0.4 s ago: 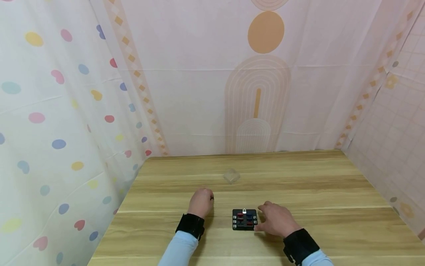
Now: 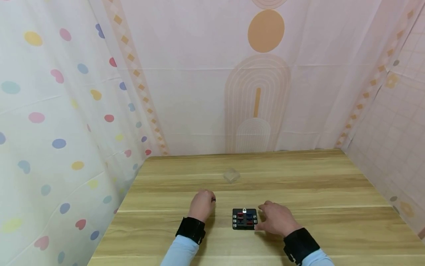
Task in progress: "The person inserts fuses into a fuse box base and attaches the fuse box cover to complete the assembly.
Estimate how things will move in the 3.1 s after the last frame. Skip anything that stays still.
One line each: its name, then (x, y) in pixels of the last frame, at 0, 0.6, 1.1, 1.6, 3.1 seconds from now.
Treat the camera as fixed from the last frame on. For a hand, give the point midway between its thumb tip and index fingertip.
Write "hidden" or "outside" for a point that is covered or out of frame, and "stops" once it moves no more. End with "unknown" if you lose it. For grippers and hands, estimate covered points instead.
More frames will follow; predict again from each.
small blue blade fuse: (214, 199) (216, 201) (219, 201) (223, 203) (233, 210)
left hand: (205, 200) (207, 202) (210, 202) (215, 204) (225, 211)
right hand: (247, 218) (247, 218) (247, 218) (245, 219) (238, 220)

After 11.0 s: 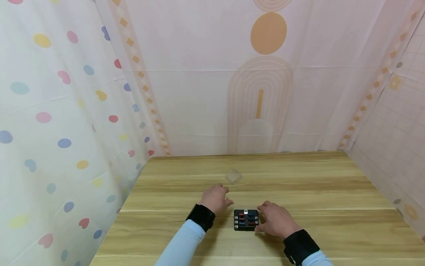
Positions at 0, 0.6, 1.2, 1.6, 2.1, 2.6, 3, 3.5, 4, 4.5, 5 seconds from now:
left hand: (220, 197) (220, 188) (222, 182) (223, 180) (225, 178) (226, 176) (226, 177) (225, 177) (225, 178) (222, 177) (222, 178)

